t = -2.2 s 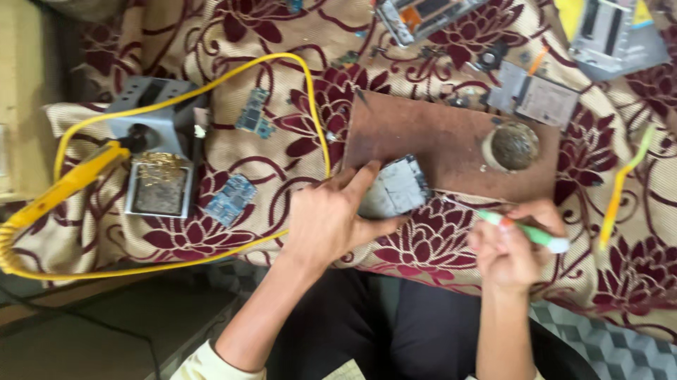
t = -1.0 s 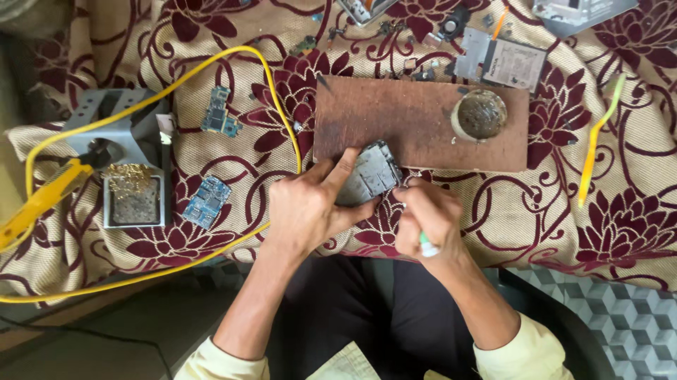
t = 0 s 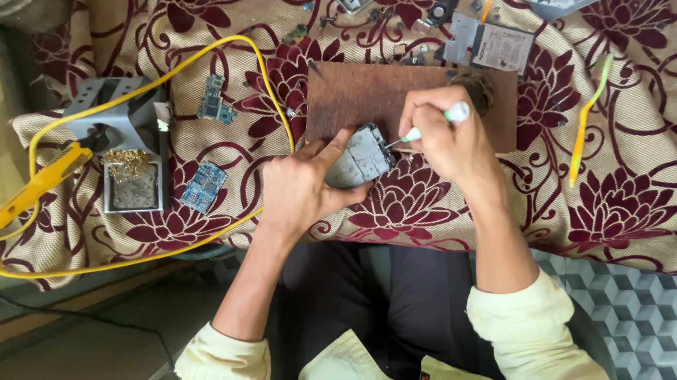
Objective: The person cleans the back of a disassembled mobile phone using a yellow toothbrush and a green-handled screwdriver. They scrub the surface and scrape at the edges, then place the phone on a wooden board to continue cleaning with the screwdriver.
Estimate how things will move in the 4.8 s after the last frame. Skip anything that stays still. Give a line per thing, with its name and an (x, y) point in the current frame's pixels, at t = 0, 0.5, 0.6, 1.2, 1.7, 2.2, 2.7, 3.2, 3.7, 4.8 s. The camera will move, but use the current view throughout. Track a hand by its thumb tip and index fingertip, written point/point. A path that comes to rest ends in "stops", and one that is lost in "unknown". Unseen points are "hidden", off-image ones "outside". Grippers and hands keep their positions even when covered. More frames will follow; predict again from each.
green-handled screwdriver: (425, 128) (419, 197) (420, 195) (433, 173) (431, 169) (425, 174) (395, 207) (438, 189) (426, 191) (419, 177)
right hand: (424, 119)/(412, 142) (413, 183)/(402, 183) (411, 184)/(400, 183) (421, 171)/(417, 182) (431, 164)/(417, 174) (412, 158)/(405, 165) (390, 192)/(389, 190) (436, 179)/(424, 188) (416, 175)/(419, 167) (416, 196)/(407, 153)

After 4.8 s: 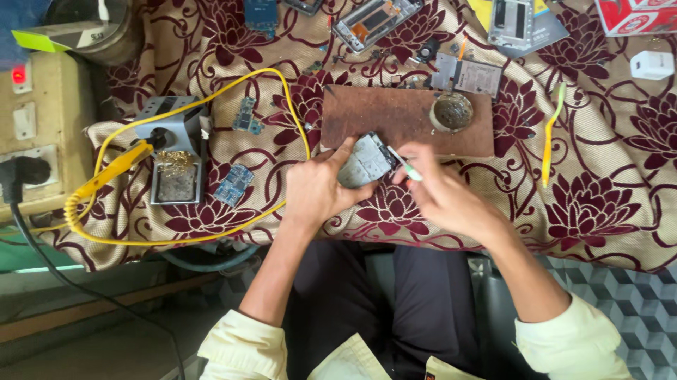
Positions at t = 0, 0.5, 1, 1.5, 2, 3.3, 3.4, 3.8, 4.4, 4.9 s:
green-handled screwdriver: (414, 174) (428, 177) (422, 169) (384, 184) (421, 177) (425, 182) (424, 182) (419, 165) (426, 178) (425, 178)
right hand: (412, 190)/(403, 155) (420, 180)/(411, 164) (407, 169)/(409, 157) (387, 189)/(378, 161) (417, 174)/(416, 163) (416, 182)/(417, 168) (418, 185)/(417, 171) (418, 175)/(413, 169) (425, 185)/(421, 169) (426, 186)/(423, 172)

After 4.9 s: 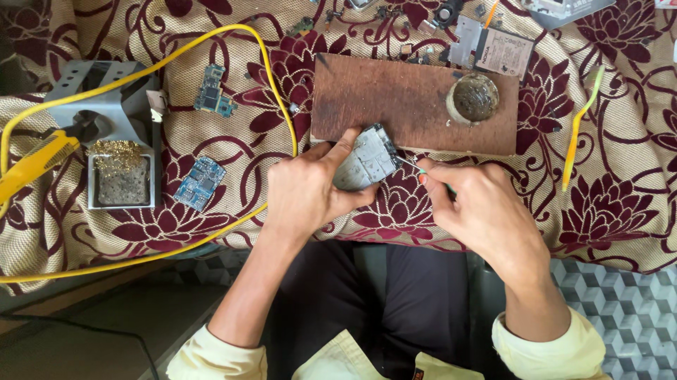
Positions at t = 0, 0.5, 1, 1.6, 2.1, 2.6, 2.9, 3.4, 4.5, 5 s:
green-handled screwdriver: (433, 176) (410, 152) (414, 182) (428, 175) (422, 180) (406, 172) (408, 173) (429, 169) (441, 164) (445, 179)
right hand: (434, 188)/(430, 168) (414, 171)/(425, 153) (415, 188)/(412, 180) (433, 195)/(429, 187) (421, 187)/(416, 176) (402, 199)/(412, 195) (407, 188)/(409, 185) (432, 174)/(433, 174) (433, 171)/(424, 158) (423, 167)/(431, 156)

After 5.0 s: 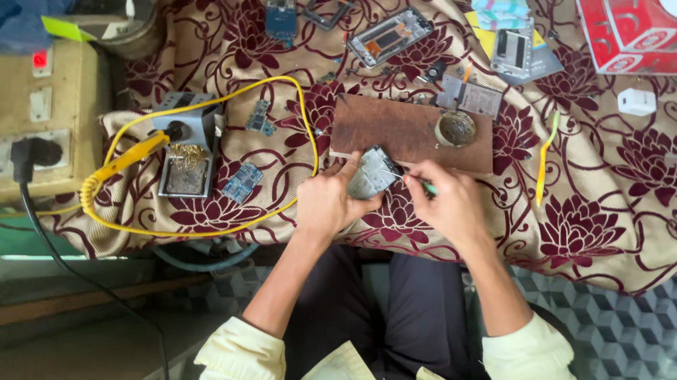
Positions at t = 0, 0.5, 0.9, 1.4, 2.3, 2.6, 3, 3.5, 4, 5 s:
disassembled grey mobile phone: (369, 175) (368, 176) (367, 177) (369, 177) (365, 177) (366, 175) (366, 172) (371, 171) (382, 170) (360, 175)
green-handled screwdriver: (423, 185) (424, 175) (422, 176) (422, 161) (413, 193) (410, 189) (413, 189) (422, 191) (418, 181) (419, 190)
left hand: (378, 198)/(354, 151) (377, 199)/(355, 152) (378, 199)/(355, 152) (379, 199)/(357, 153) (375, 198)/(354, 152) (375, 198)/(355, 151) (374, 195)/(353, 149) (374, 194)/(357, 155) (366, 195)/(369, 160) (371, 196)/(340, 157)
right hand: (407, 176)/(412, 168) (415, 178)/(417, 168) (411, 178)/(411, 168) (428, 167)/(414, 158) (398, 177)/(391, 169) (406, 178)/(392, 164) (405, 169)/(402, 160) (397, 172)/(400, 164) (398, 167)/(399, 163) (401, 178)/(403, 175)

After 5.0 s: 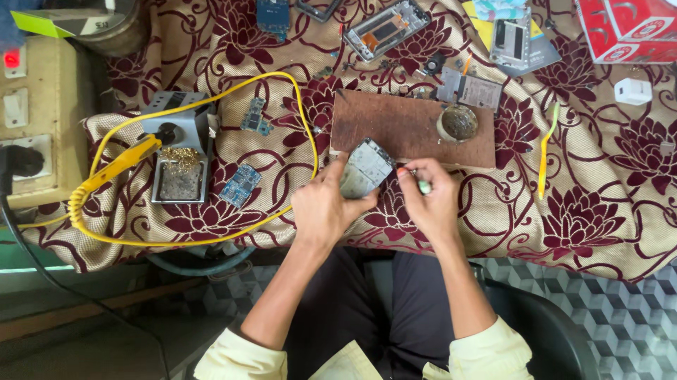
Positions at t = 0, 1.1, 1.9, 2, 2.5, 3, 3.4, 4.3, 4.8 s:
green-handled screwdriver: (422, 185) (389, 199) (422, 191) (419, 188) (419, 178) (423, 178) (421, 177) (405, 195) (410, 202)
left hand: (374, 193)/(340, 154) (373, 193)/(339, 153) (370, 193)/(339, 154) (371, 194)/(340, 153) (376, 195)/(342, 154) (373, 196)/(343, 158) (374, 196)/(342, 157) (374, 197)/(334, 171) (376, 195)/(335, 181)
right hand: (403, 173)/(405, 170) (387, 174)/(389, 175) (415, 192)/(413, 176) (415, 191)/(412, 176) (419, 184)/(408, 172) (420, 186)/(412, 176) (420, 185)/(411, 175) (409, 202)/(403, 188) (407, 200)/(400, 186)

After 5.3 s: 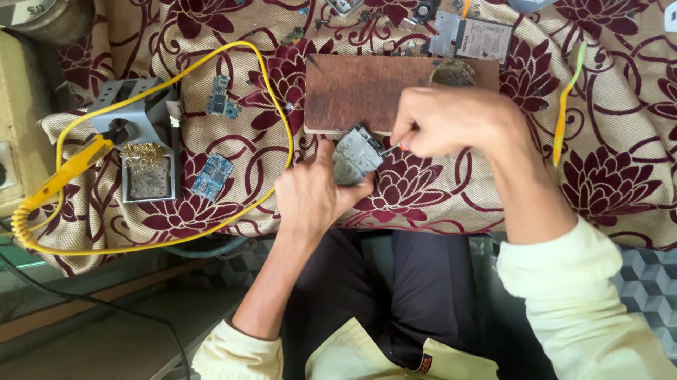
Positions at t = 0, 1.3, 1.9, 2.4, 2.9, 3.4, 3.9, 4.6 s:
disassembled grey mobile phone: (353, 157) (355, 175) (361, 182) (358, 180) (361, 184) (362, 179) stops
green-handled screwdriver: (400, 142) (407, 173) (414, 170) (415, 155) (417, 143) (390, 152) (430, 102) (489, 27)
left hand: (368, 173)/(325, 148) (343, 166)/(329, 170) (352, 171)/(335, 178) (351, 169)/(334, 175) (352, 173)/(335, 180) (352, 169)/(333, 179) (347, 168)/(330, 177) (350, 163)/(332, 176)
right hand: (430, 144)/(415, 147) (408, 178)/(398, 156) (404, 169)/(398, 154) (384, 133)/(381, 129) (405, 150)/(396, 144) (403, 159)/(404, 158) (349, 123)/(349, 110) (508, 35)/(518, 31)

